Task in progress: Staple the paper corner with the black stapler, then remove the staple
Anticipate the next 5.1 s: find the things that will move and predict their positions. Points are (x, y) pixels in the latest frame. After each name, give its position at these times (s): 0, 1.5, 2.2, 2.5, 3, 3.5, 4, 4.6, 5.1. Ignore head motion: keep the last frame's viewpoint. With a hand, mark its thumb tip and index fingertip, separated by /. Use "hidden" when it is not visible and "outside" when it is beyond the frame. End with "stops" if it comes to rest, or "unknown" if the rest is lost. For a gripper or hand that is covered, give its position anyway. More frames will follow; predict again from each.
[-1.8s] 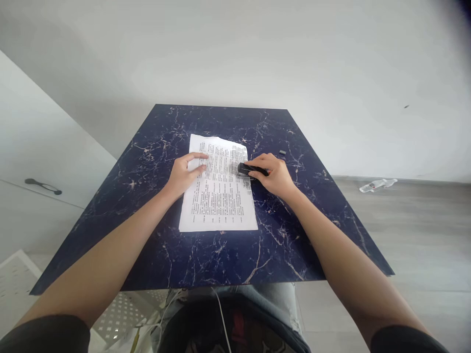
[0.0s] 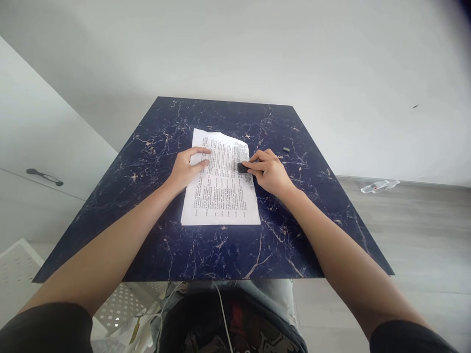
black stapler with orange button: (250, 169) (224, 194) (302, 216) (300, 217) (262, 214) (281, 204) (217, 203) (185, 207) (230, 202)
printed white paper sheets: (221, 180) (222, 184) (295, 197) (293, 201) (252, 199) (277, 194) (207, 190) (173, 195) (224, 187)
left hand: (208, 161)/(211, 154) (196, 157)/(197, 154) (196, 155)/(196, 152) (192, 158)/(194, 155) (175, 155)/(180, 149) (171, 153)/(173, 147) (120, 153)/(117, 148) (119, 153)/(114, 149) (142, 151)/(146, 146)
right hand: (250, 166)/(238, 166) (229, 204)/(218, 188) (326, 158)/(312, 155) (268, 165)/(272, 150) (228, 166)/(237, 149) (269, 156)/(281, 147) (187, 154)/(204, 141) (163, 176)/(163, 163) (215, 169)/(212, 157)

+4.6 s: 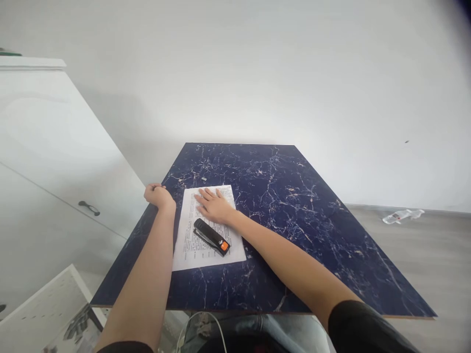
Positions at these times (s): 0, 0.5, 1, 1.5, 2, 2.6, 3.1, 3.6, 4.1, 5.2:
black stapler with orange button: (212, 236) (252, 232) (253, 229) (257, 221) (256, 221) (260, 197) (262, 197) (253, 217) stops
printed white paper sheets: (208, 225) (251, 218) (255, 215) (266, 215) stops
small strip of staples: hidden hidden hidden hidden hidden hidden hidden (239, 195) (258, 205) (299, 191)
left hand: (163, 189)/(161, 186) (182, 188)/(185, 184) (234, 198)/(240, 196) (233, 189)/(238, 192) (227, 181)/(235, 190) (236, 187)/(241, 188) (238, 190)/(241, 192) (242, 198)/(243, 192) (248, 210)/(254, 204) (204, 187)/(210, 180)
right hand: (197, 208)/(195, 196) (238, 201)/(234, 190) (257, 240)/(258, 230) (275, 232)/(260, 221) (268, 234)/(254, 220) (270, 206)/(253, 198) (272, 203)/(254, 196) (255, 224)/(254, 217) (261, 208)/(257, 203) (308, 190)/(302, 187)

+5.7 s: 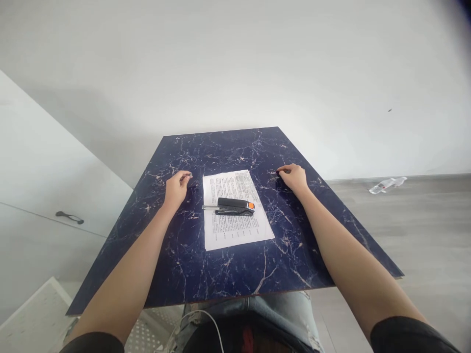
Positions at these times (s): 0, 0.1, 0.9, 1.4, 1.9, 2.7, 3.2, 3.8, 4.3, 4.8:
black stapler with orange button: (235, 207) (235, 207) (235, 207) (237, 200) stops
small strip of staples: (191, 176) (198, 177) (211, 193) hidden hidden hidden hidden hidden hidden hidden
left hand: (189, 177)/(192, 175) (194, 176)/(198, 174) (209, 194)/(212, 190) (216, 205)/(219, 199) (218, 200)/(220, 196) (219, 202)/(222, 198) (219, 200)/(220, 197) (217, 195)/(220, 193) (218, 194)/(222, 195) (220, 198)/(222, 198)
right hand: (281, 173)/(277, 171) (281, 173)/(278, 168) (246, 192)/(238, 192) (239, 204)/(230, 194) stops

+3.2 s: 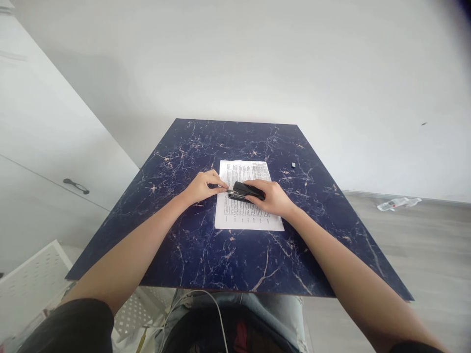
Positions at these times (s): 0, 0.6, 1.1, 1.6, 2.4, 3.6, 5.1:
black stapler with orange button: (247, 192) (248, 193) (247, 192) (246, 193) (246, 193) (247, 193) (288, 178)
left hand: (226, 191)/(229, 188) (226, 185)/(229, 183) (227, 185)/(230, 185) (228, 189)/(231, 189) (228, 189)/(231, 191) (219, 190)/(224, 185) (226, 187)/(223, 177)
right hand: (249, 196)/(243, 184) (249, 197)/(242, 184) (248, 197)/(242, 184) (248, 197)/(242, 185) (249, 197)/(243, 185) (253, 202)/(245, 191) (285, 177)/(282, 170)

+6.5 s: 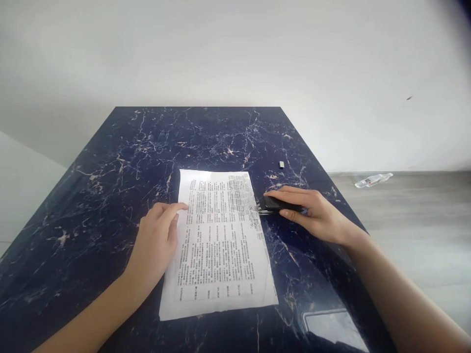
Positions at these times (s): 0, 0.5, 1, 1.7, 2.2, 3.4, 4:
black stapler with orange button: (281, 205) (269, 210) (260, 208) (256, 209) (255, 210) (219, 258) (317, 268)
printed white paper sheets: (217, 235) (215, 239) (215, 235) (215, 237) (218, 238) (214, 252) (308, 261)
left hand: (175, 216)/(186, 209) (186, 217)/(189, 207) (192, 223)/(196, 215) (193, 225)/(198, 216) (194, 223)/(198, 216) (167, 208)/(168, 197) (164, 205)/(167, 197)
right hand: (283, 209)/(266, 194) (274, 215)/(254, 199) (271, 214)/(250, 196) (273, 211)/(244, 200) (275, 217)/(242, 204) (230, 271)/(217, 254) (325, 287)/(305, 249)

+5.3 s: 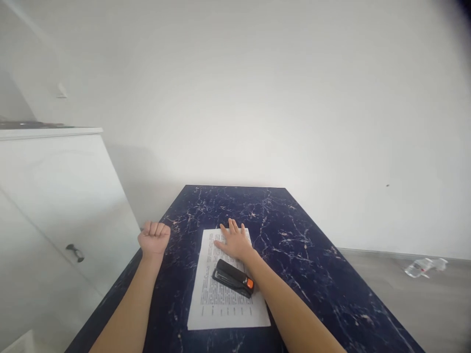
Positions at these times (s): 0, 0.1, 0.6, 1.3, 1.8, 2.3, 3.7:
black stapler with orange button: (233, 278) (217, 280) (192, 275) (237, 287) (236, 288) (230, 284) (247, 267)
printed white paper sheets: (227, 275) (211, 276) (187, 273) (229, 281) (230, 280) (230, 281) (244, 270)
left hand: (152, 226)/(147, 237) (146, 228)/(141, 240) (137, 225)/(137, 241) (172, 223)/(163, 237) (203, 238)/(195, 240) (206, 240)/(211, 242) (221, 239)/(224, 240)
right hand: (215, 242)/(221, 226) (200, 242)/(209, 226) (179, 240)/(186, 223) (223, 265)/(216, 249) (227, 257)/(221, 246) (231, 297)/(218, 265) (263, 264)/(251, 259)

